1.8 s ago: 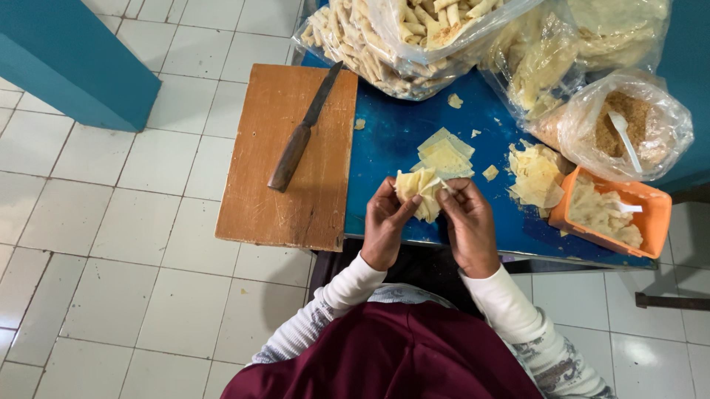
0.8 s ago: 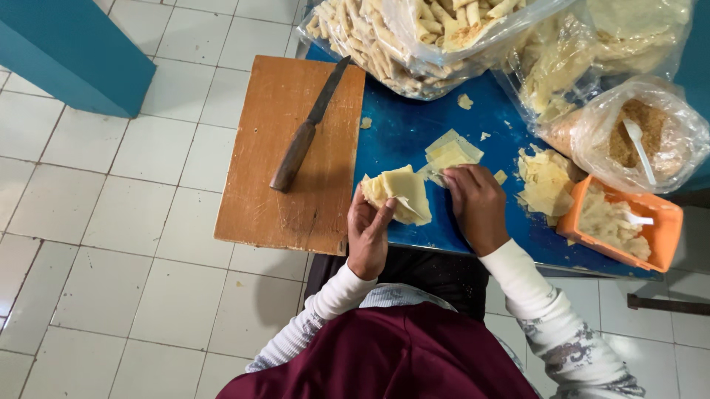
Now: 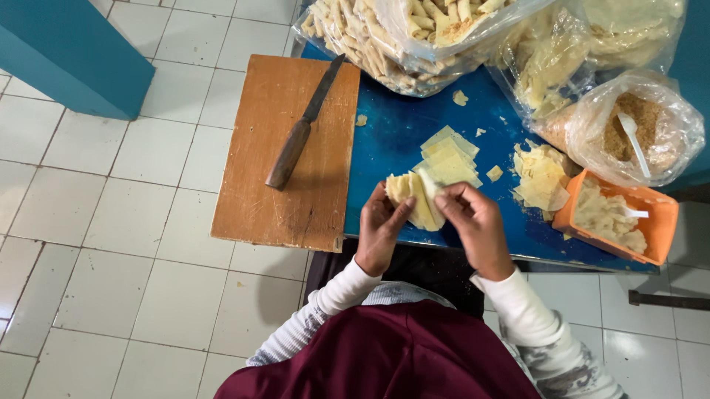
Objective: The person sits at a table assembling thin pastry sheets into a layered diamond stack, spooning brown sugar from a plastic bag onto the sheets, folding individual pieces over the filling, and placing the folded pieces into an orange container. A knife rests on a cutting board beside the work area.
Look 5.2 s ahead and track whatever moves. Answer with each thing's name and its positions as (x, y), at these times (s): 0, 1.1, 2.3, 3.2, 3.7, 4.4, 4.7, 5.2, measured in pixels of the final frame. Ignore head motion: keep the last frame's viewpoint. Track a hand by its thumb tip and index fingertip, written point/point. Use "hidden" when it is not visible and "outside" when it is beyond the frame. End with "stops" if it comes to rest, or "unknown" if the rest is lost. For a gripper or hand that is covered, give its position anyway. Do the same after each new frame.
wedge-shaped stack of pastry sheets: (413, 198) (418, 184) (405, 195) (398, 188) (413, 193) (417, 195) (417, 196) (390, 189)
thin square pastry sheet: (432, 193) (448, 172) (448, 172) hidden hidden hidden hidden hidden
thin square pastry sheet: hidden hidden (474, 179) (451, 181) stops
thin square pastry sheet: hidden hidden hidden hidden hidden (431, 201) (432, 204) (470, 160)
left hand: (414, 200)/(410, 186) (408, 189)/(414, 177) (395, 191)/(396, 178) (378, 187)/(384, 173) (406, 193)/(412, 186) (424, 201)/(421, 188) (422, 202)/(419, 190) (388, 191)/(385, 173)
right hand: (439, 201)/(438, 199) (426, 201)/(436, 184) (491, 163)/(485, 163) (472, 193)/(459, 182) (431, 195)/(433, 192) (442, 197)/(434, 196) (436, 203)/(433, 201) (481, 174)/(481, 173)

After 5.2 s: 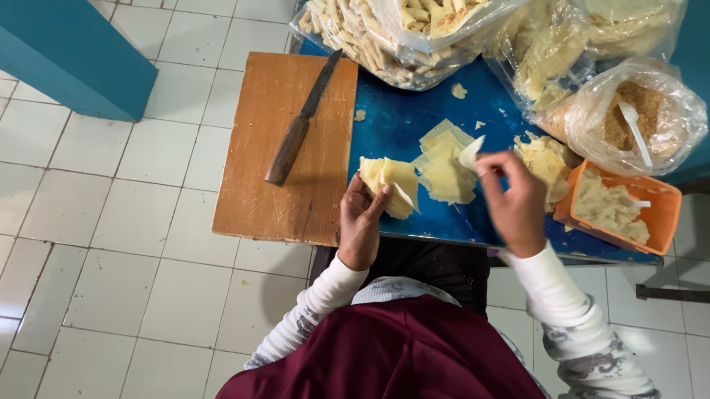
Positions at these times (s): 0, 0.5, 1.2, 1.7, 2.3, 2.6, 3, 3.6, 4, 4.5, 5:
wedge-shaped stack of pastry sheets: (390, 184) (396, 184) (409, 194) (395, 186) (423, 186) (417, 192) (407, 190) (425, 189) (422, 195) (409, 187) (395, 183)
thin square pastry sheet: (470, 154) (447, 185) hidden hidden hidden hidden hidden hidden hidden hidden hidden
thin square pastry sheet: hidden hidden (463, 185) (448, 189) (451, 196) (453, 201) (453, 201) (453, 201) hidden hidden hidden
torn pastry sheet: hidden hidden hidden hidden hidden (461, 190) (488, 192) (542, 202) stops
thin square pastry sheet: hidden hidden hidden hidden hidden hidden hidden hidden (446, 191) (482, 173) (450, 199)
left hand: (389, 186)/(385, 168) (400, 188)/(393, 172) (409, 190)/(406, 174) (382, 181)/(384, 164) (414, 191)/(422, 177) (402, 187)/(408, 175) (391, 186)/(397, 172) (409, 190)/(419, 181) (409, 190)/(421, 184) (391, 183)/(400, 183) (377, 185)/(385, 180)
right hand: (482, 168)/(483, 167) (443, 211)/(441, 197) (483, 178)/(478, 173) (450, 210)/(445, 202) (430, 200)/(441, 186) (478, 182)/(473, 178) (506, 191)/(505, 183) (461, 202)/(465, 186) (453, 188)/(450, 190) (498, 171)/(499, 164) (449, 221)/(444, 209)

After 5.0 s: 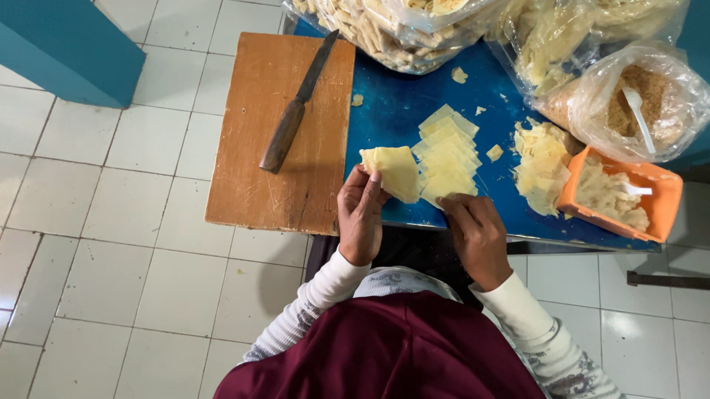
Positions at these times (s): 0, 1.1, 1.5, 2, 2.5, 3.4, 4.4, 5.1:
wedge-shaped stack of pastry sheets: (393, 171) (422, 192) (421, 193) (356, 171) (321, 174) stops
thin square pastry sheet: hidden hidden (436, 196) (468, 178) (443, 201) (449, 205) stops
left hand: (374, 173)/(383, 168) (434, 192)/(422, 182) (423, 189)/(421, 179) (350, 169)/(327, 148) (407, 215)/(421, 191) (424, 238)/(433, 208) (429, 236)/(430, 201) (437, 232)/(429, 207)
right hand: (447, 209)/(442, 198) (443, 191)/(437, 187) (451, 191)/(444, 189) (484, 182)/(480, 177) (445, 222)/(436, 216) (555, 212)/(584, 209) (470, 210)/(439, 186) (481, 197)/(438, 175)

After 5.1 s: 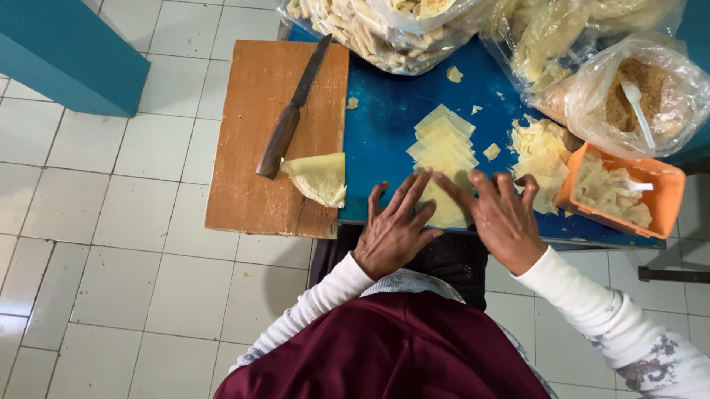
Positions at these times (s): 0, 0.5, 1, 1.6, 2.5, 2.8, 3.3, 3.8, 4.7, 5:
white plastic sugar spoon: (638, 112) (638, 112) (638, 112) (638, 112) (638, 112) (638, 112) (638, 112) (638, 112) (628, 130) (644, 123)
left hand: (439, 232)/(430, 207) (445, 230)/(433, 203) (419, 230)/(433, 201) (436, 213)/(433, 182) (452, 187)/(432, 164) (453, 187)/(432, 163) (453, 185)/(432, 161) (451, 181)/(431, 159) (424, 204)/(406, 191) (423, 207)/(405, 194)
right hand: (483, 196)/(439, 174) (489, 183)/(451, 147) (493, 195)/(438, 178) (490, 176)/(444, 161) (480, 146)/(439, 124) (494, 141)/(448, 123) (488, 119)/(436, 100) (523, 114)/(527, 94) (649, 145)/(645, 139) (671, 149)/(667, 139)

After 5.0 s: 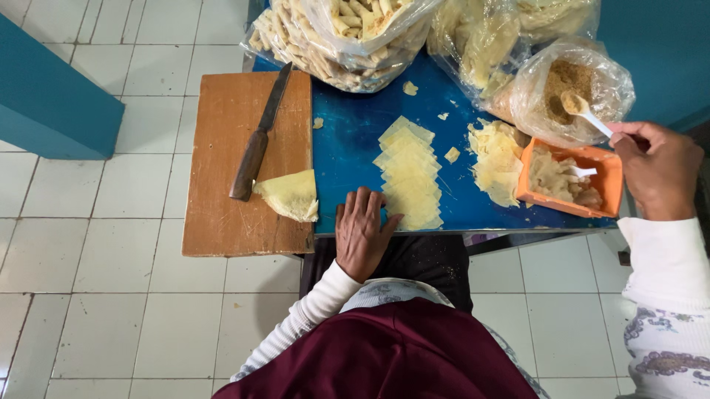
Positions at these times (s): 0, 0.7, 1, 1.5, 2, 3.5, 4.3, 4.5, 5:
white plastic sugar spoon: (589, 116) (442, 213) (436, 218) (522, 165) hidden (570, 118) stops
thin square pastry sheet: (417, 211) (417, 211) (416, 213) (419, 212) (419, 209) (416, 212) (414, 206) (414, 205) (413, 196)
left hand: (401, 215)/(382, 204) (399, 220)/(387, 213) (400, 218)/(395, 214) (406, 219)/(401, 213) (407, 221)/(408, 207) (416, 215)/(411, 212) (411, 210)/(408, 203) (407, 206)/(408, 200) (405, 203)/(405, 195)
right hand: (619, 138)/(614, 128) (473, 221)/(465, 210) (474, 233)/(460, 219) (557, 188)/(554, 181) (554, 139)/(551, 127) (423, 216)/(423, 210) (425, 210)/(425, 204) (423, 208)/(425, 202) (433, 207)/(426, 195)

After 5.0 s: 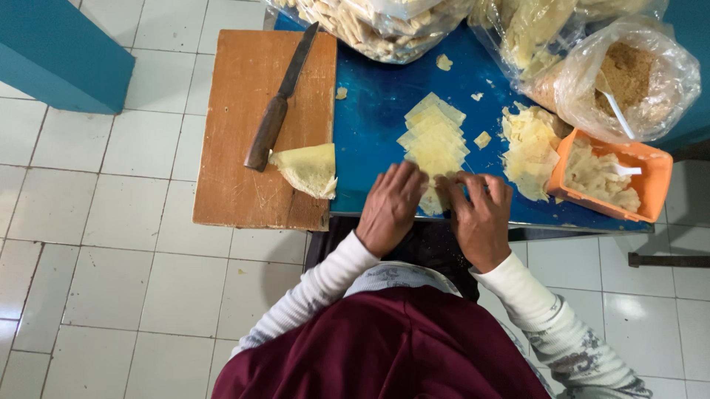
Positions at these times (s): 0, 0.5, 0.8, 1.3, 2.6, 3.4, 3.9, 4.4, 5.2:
white plastic sugar spoon: (616, 110) (616, 110) (616, 110) (616, 110) (623, 98) (459, 197) (459, 198) (627, 87) (629, 92)
thin square pastry sheet: (434, 180) (437, 165) (457, 143) hidden hidden hidden hidden hidden hidden
left hand: (422, 186)/(423, 177) (426, 217)/(429, 193) (432, 231)/(446, 200) (425, 224)/(417, 183) (411, 191)/(413, 183) (412, 192)/(410, 170) (419, 195)/(422, 170) (425, 202)/(428, 181) (424, 198)/(427, 185)
right hand: (451, 193)/(445, 179) (459, 171)/(444, 133) (456, 141)/(464, 96) (641, 14)/(631, 15) (640, 114)/(636, 105) (483, 209)/(480, 197) (496, 222)/(489, 204) (649, 111)/(645, 93) (440, 205)/(446, 184)

